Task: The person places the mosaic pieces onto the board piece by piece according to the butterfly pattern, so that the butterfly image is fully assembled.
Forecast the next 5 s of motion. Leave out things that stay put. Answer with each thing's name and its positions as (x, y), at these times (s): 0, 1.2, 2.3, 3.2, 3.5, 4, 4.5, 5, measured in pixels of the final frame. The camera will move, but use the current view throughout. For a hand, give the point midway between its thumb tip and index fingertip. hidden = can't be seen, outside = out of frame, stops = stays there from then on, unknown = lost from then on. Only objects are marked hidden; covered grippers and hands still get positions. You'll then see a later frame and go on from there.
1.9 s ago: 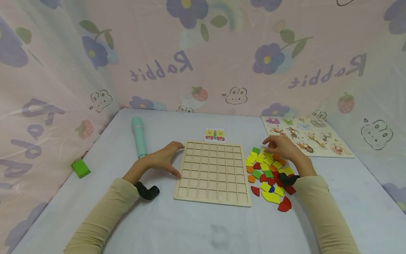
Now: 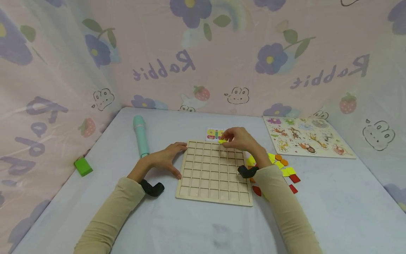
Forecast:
yellow square tile: (222, 141) (191, 150) stops
yellow square tile: (261, 160) (261, 160) (261, 160) (261, 160) (261, 160) (261, 159) (263, 156) (222, 145)
right hand: (224, 143) (193, 151) (212, 145) (271, 153) (268, 157) (264, 160) (265, 159) (223, 146)

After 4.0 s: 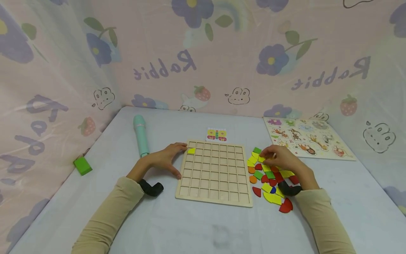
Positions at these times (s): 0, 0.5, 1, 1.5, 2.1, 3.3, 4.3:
yellow square tile: (261, 159) (263, 157) (222, 145) (199, 151) stops
right hand: (265, 161) (265, 159) (224, 147) (201, 152) (201, 150) (264, 153) (261, 150)

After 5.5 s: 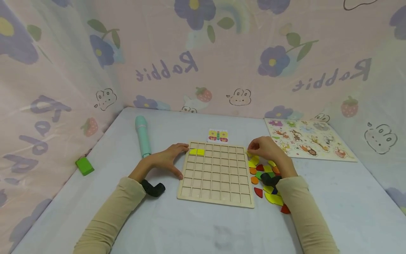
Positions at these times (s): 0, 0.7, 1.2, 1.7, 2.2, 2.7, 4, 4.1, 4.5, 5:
yellow quarter-circle tile: (250, 153) (218, 149) (209, 153) stops
orange round tile: (280, 159) (280, 159) (280, 159) (280, 159) (280, 159) hidden (261, 148) (246, 147) (218, 152) (216, 154)
right hand: (252, 153) (220, 146) (210, 152) (209, 155) (213, 152) (263, 151) (261, 150) (247, 149) (218, 154) (217, 155)

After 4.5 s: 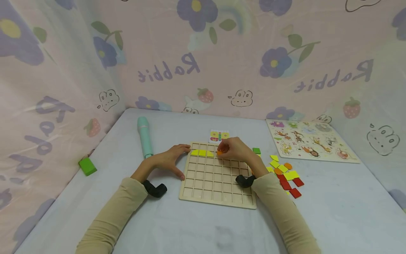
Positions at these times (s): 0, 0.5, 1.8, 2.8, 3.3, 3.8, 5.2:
yellow quarter-circle tile: (257, 157) (257, 157) (257, 157) (259, 153) (227, 154) stops
right hand: (220, 154) (219, 155) (261, 159) (261, 155) (230, 155) (229, 157) (259, 162)

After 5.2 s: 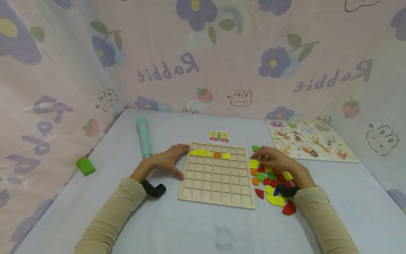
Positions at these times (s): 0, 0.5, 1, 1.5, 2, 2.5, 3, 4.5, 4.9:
yellow square tile: (255, 162) (255, 158) (237, 155) stops
yellow square tile: (253, 166) (253, 166) (253, 166) (253, 166) (253, 166) (252, 165) (252, 165) (241, 157) (241, 157)
right hand: (258, 162) (257, 161) (238, 157) (235, 157) (244, 157) (254, 166) (254, 166) (243, 158) (243, 158)

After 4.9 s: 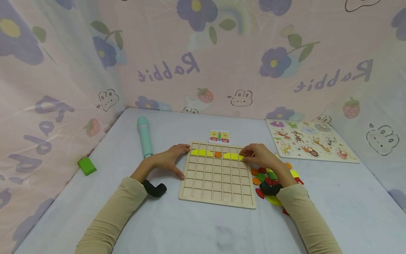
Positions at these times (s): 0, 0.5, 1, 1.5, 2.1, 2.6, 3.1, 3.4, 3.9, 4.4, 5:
yellow square tile: hidden (269, 169) (268, 168) (267, 165) (211, 156) (194, 157) stops
right hand: (244, 158) (265, 162) (270, 168) (267, 166) (212, 158) (193, 159) (193, 159) (193, 160) (204, 157) (251, 164) (255, 172)

